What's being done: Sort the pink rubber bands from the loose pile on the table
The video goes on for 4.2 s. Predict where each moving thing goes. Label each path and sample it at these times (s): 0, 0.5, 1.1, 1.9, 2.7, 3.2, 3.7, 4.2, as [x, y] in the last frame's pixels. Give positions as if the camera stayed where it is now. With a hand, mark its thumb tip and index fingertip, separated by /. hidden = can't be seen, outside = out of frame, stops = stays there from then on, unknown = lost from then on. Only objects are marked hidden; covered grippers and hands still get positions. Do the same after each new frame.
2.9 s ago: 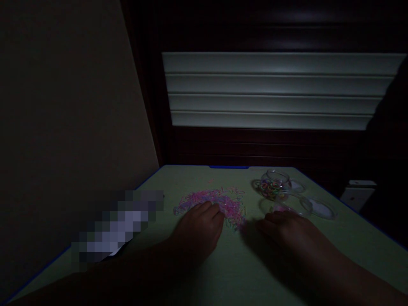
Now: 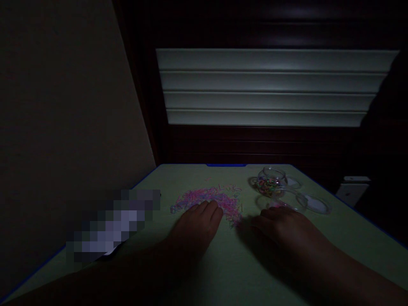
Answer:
pink rubber band: hidden hidden [234, 218] [241, 229] [247, 221] hidden hidden hidden
left hand: [209, 219]/[218, 217] [211, 222]/[218, 221] [221, 223]/[226, 221] [229, 236]/[232, 234] [228, 232]/[231, 230] stops
right hand: [259, 230]/[259, 238] [257, 231]/[258, 238] [259, 231]/[253, 232] [257, 236]/[257, 243] [261, 228]/[256, 231] [280, 210]/[271, 206] [303, 203]/[292, 205] [300, 205]/[287, 202]

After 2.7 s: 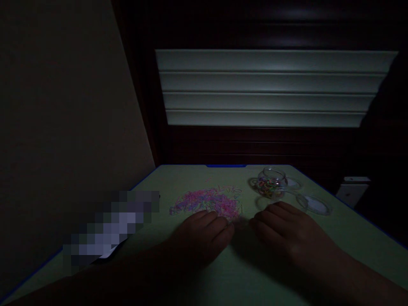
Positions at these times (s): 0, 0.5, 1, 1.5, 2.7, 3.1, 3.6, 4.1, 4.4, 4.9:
left hand: [227, 235]/[231, 232] [225, 234]/[230, 232] [224, 234]/[229, 231] [225, 234]/[230, 231] [216, 227]/[219, 225] [214, 227]/[219, 225] [214, 224]/[217, 227] [225, 229]/[221, 234] [228, 241]/[227, 243] [229, 246]/[229, 248]
right hand: [261, 230]/[256, 234] [280, 212]/[271, 208] [303, 205]/[292, 207] [300, 206]/[288, 204] [265, 231]/[264, 236] [263, 230]/[264, 237] [263, 230]/[263, 237] [262, 233]/[260, 240] [255, 236]/[253, 242] [254, 240]/[255, 249]

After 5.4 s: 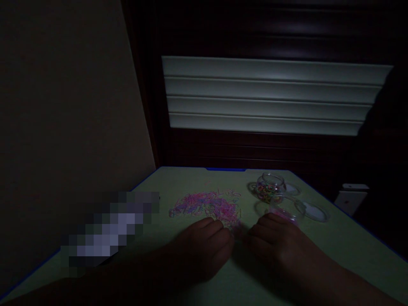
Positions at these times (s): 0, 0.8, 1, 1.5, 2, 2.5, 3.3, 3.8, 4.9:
left hand: [229, 249]/[231, 247] [226, 243]/[228, 244] [226, 243]/[228, 243] [224, 237]/[226, 237] [223, 235]/[222, 239] [227, 235]/[225, 239] [232, 236]/[230, 234] [228, 233]/[229, 235] [231, 235]/[235, 231]
right hand: [252, 244]/[254, 254] [289, 215]/[277, 208] [306, 210]/[291, 204] [306, 215]/[292, 211] [305, 214]/[292, 211] [279, 224]/[270, 224] [267, 235]/[262, 240] stops

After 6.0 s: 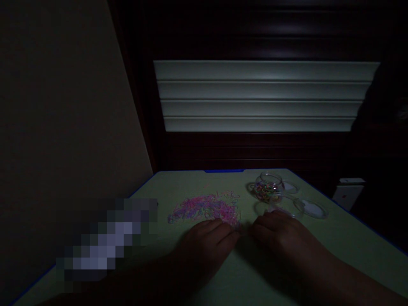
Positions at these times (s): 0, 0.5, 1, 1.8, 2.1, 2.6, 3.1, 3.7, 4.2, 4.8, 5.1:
pink rubber band: [244, 229] [251, 224] hidden hidden hidden hidden hidden hidden hidden hidden hidden
left hand: [233, 243]/[237, 242] [232, 243]/[235, 244] [232, 241]/[236, 241] [231, 242]/[234, 242] [229, 238]/[232, 239] [228, 231]/[232, 232] [231, 232]/[233, 231] [231, 232]/[228, 236] [231, 231]/[234, 229] [227, 229]/[230, 228] [224, 229]/[228, 228]
right hand: [259, 237]/[256, 244] [266, 232]/[261, 235] [303, 212]/[290, 210] [290, 213]/[278, 207] [264, 237]/[262, 246] [263, 240]/[261, 247] [258, 239]/[260, 249] stops

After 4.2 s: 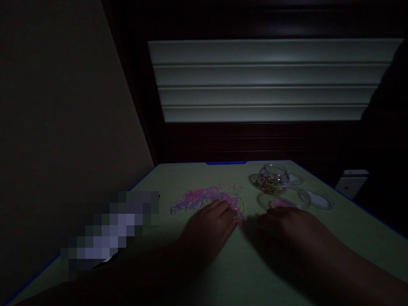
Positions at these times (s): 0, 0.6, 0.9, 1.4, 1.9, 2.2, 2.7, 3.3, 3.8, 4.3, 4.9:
pink rubber band: hidden hidden hidden hidden hidden [239, 216] [243, 219] [249, 220] hidden hidden hidden
left hand: [236, 222]/[239, 220] [231, 220]/[235, 219] [228, 220]/[232, 218] [230, 220]/[234, 220] [232, 217]/[234, 219] [234, 217]/[237, 219] [237, 221]/[241, 224] [239, 223]/[242, 227] [235, 220]/[239, 224] stops
right hand: [264, 230]/[265, 238] [262, 228]/[265, 239] [263, 229]/[265, 239] [263, 230]/[266, 240] [262, 230]/[265, 240] [263, 229]/[266, 239] [261, 230]/[257, 232] [270, 232]/[263, 233] [285, 210]/[276, 207] [310, 199]/[299, 199] [310, 200]/[297, 198]

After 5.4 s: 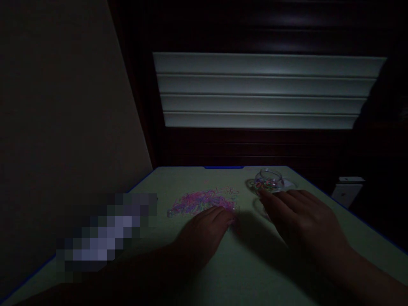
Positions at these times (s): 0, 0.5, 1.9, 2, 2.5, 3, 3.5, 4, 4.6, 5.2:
pink rubber band: hidden [236, 221] [239, 223] [238, 224] [242, 230] [248, 220] hidden hidden hidden hidden
left hand: [228, 223]/[234, 224] [234, 235]/[237, 238] [235, 238]/[236, 242] [235, 239]/[236, 243] [237, 236]/[236, 242] [237, 236]/[238, 239] [236, 235]/[239, 237] [235, 236]/[238, 237] [234, 235]/[238, 237] [227, 224]/[229, 226]
right hand: [272, 210]/[259, 196] [251, 233]/[247, 232] [247, 241]/[249, 238] [247, 240]/[249, 239] [252, 236]/[249, 241] [259, 227]/[255, 228] [296, 206]/[284, 204] [300, 206]/[288, 206] [294, 208]/[281, 203] [258, 232]/[258, 240]

